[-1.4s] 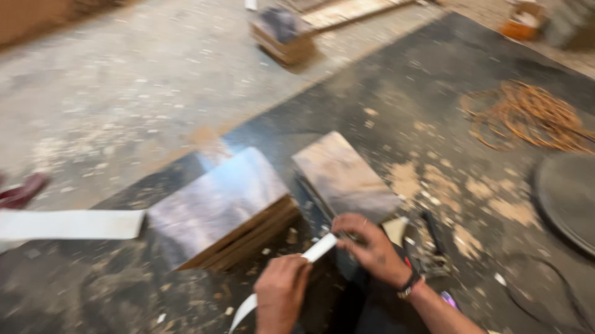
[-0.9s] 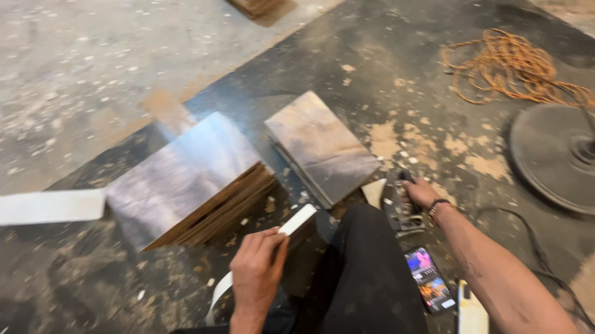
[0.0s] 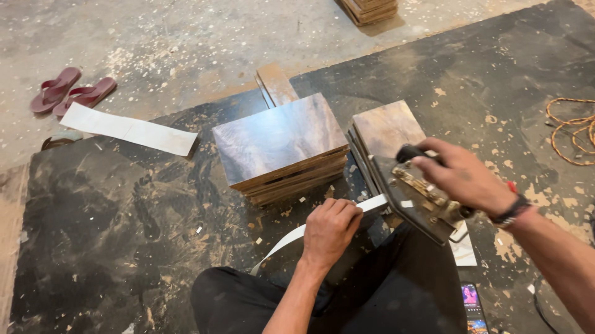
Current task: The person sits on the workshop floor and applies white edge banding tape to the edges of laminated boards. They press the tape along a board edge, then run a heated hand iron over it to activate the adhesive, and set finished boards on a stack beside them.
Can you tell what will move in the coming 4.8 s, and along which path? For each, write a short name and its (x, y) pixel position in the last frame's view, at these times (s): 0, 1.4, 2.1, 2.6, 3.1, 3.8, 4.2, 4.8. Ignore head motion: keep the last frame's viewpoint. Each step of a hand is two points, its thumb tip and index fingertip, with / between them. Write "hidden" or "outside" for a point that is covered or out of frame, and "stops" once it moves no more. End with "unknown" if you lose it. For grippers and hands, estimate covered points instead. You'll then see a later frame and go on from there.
metal hand iron with black handle: (423, 195) (407, 188) (340, 212) (337, 214) (336, 212) (334, 212) (364, 205) (490, 225)
marble-patterned laminated board: (368, 225) (346, 225) (322, 235) (330, 234) (323, 232) (330, 231) (346, 227) (355, 235)
white edge banding tape: (366, 205) (341, 212) (312, 222) (319, 221) (302, 222) (179, 288) stops
left hand: (360, 217)/(357, 214) (317, 231)/(314, 225) (307, 221)/(307, 216) (321, 218)/(322, 218) (311, 216)/(303, 202) (324, 240)/(308, 214) (328, 232)/(322, 221) (322, 240)/(312, 223)
right hand: (418, 159)/(417, 153) (397, 150)/(406, 141) (327, 177)/(339, 166) (331, 176)/(343, 164) (329, 175)/(339, 162) (326, 176)/(338, 164) (359, 173)/(372, 161) (472, 191)/(483, 181)

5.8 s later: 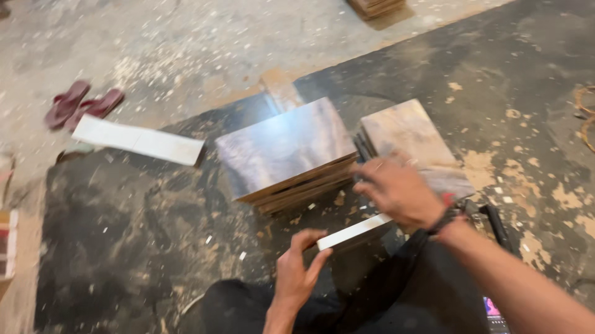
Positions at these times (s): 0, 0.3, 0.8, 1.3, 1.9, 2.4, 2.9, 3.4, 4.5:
marble-patterned laminated board: (361, 243) (364, 237) (370, 235) (366, 232) (374, 237) (367, 242) (377, 242) (372, 217) (439, 170)
left hand: (327, 249)/(318, 235) (339, 242)/(331, 233) (338, 244)/(334, 232) (334, 248)/(321, 227) (344, 249)/(333, 240) (340, 247)/(334, 236) (344, 267)/(341, 246) (355, 242)/(345, 239) (400, 287)/(396, 282)
right hand: (362, 190)/(360, 176) (326, 205)/(325, 187) (329, 251)/(312, 214) (279, 280)/(264, 236) (325, 269)/(307, 213) (350, 212)/(344, 177) (242, 325)/(230, 283) (367, 250)/(365, 244) (484, 176)/(472, 174)

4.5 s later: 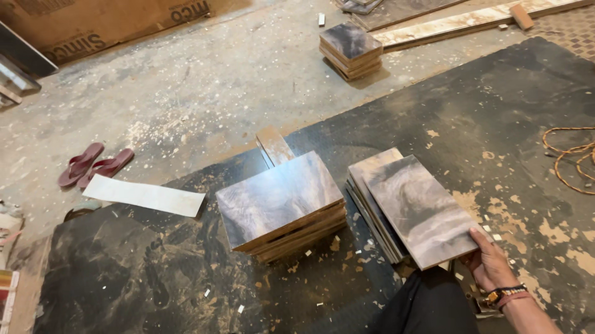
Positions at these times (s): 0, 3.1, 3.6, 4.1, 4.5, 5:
marble-patterned laminated board: (423, 212) (407, 196) stops
marble-patterned laminated board: (280, 199) (279, 197) (294, 211) (319, 247) (320, 291) (308, 288)
right hand: (466, 215)/(456, 214) (317, 225)/(309, 183) (341, 209)/(358, 199) (359, 255)/(367, 237) (360, 274)/(357, 262) (321, 289)/(307, 264)

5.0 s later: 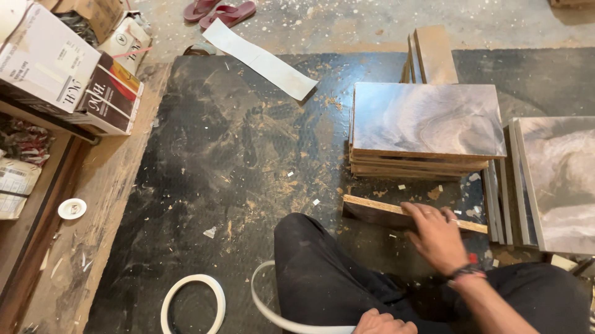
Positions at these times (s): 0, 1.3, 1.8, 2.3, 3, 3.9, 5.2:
marble-patterned laminated board: (409, 219) (406, 215) (408, 235) (380, 227) (397, 225) (402, 220) (396, 225)
white edge banding tape: (311, 328) (332, 320) (349, 239) (363, 218) (393, 215) (387, 209) (387, 213)
left hand: outside outside/(411, 330) (416, 253)/(426, 236) (421, 223)/(426, 210) (342, 222)/(343, 209) (445, 222)/(449, 214) (446, 224)/(444, 219)
right hand: (407, 225)/(405, 197) (449, 231)/(450, 211) (458, 233)/(454, 215) (448, 222)/(449, 204) (464, 215)/(463, 205) (473, 223)/(475, 208) outside

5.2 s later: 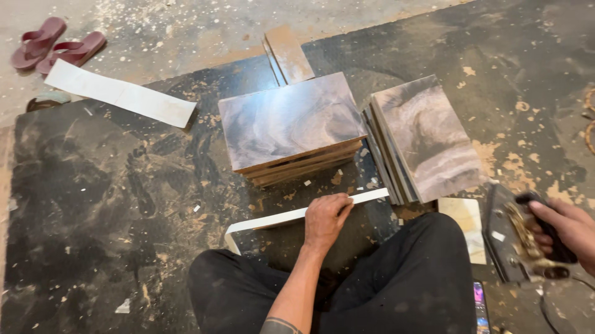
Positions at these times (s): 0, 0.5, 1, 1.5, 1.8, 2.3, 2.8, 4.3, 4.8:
metal hand iron with black handle: (521, 237) (396, 195) (369, 200) (354, 202) (396, 187) (319, 206) (325, 205) (273, 219) (273, 219)
marble-patterned laminated board: (311, 223) (305, 224) (313, 223) (307, 225) (310, 221) (313, 218) (304, 222) (330, 212) (330, 212)
white edge banding tape: (299, 214) (295, 211) (316, 207) (304, 209) (308, 208) (285, 214) (284, 213) (331, 201) (332, 201)
left hand: (352, 205)/(349, 201) (352, 202)/(348, 200) (312, 214)/(308, 211) (293, 218)/(290, 215) (295, 218)/(292, 213) (270, 223)/(265, 222) (263, 223)/(256, 222) (257, 213)/(251, 213) (262, 210)/(256, 210)
right hand: (529, 202)/(525, 215) (390, 161)/(392, 169) (355, 161)/(367, 162) (338, 170)/(343, 168) (391, 153)/(397, 154) (302, 174)/(314, 173) (315, 178)/(326, 177) (259, 188)/(276, 185) (262, 189)/(279, 188)

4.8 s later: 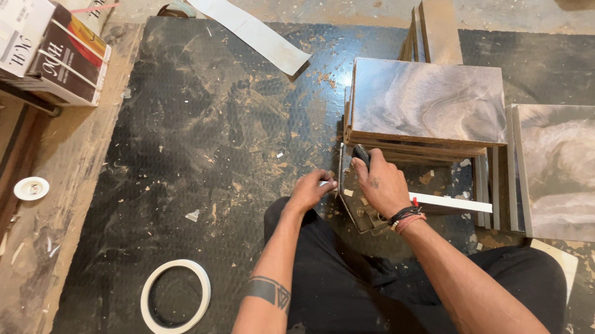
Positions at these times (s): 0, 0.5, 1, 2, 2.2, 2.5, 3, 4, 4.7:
metal hand iron with black handle: (359, 191) (360, 192) (363, 193) (508, 226) outside outside (594, 279) stops
marble-patterned laminated board: (418, 207) (419, 207) (420, 208) (404, 207) (406, 208) (402, 209) (408, 207) (409, 215) (411, 213)
white edge banding tape: (420, 198) (419, 197) (420, 199) (398, 192) (400, 196) (392, 198) (397, 196) (406, 210) (410, 205)
left hand: (344, 180)/(336, 178) (343, 178)/(338, 173) (337, 176)/(338, 176) (340, 184)/(337, 174) (336, 186)/(335, 176) (329, 188)/(329, 179) (331, 188)/(331, 177) (332, 195)/(335, 185) (413, 222)/(420, 178)
right hand: (357, 160)/(370, 165) (356, 159)/(371, 164) (360, 161)/(376, 165) (524, 188)/(520, 197) outside outside outside (341, 183)/(349, 163) (428, 206)/(428, 191)

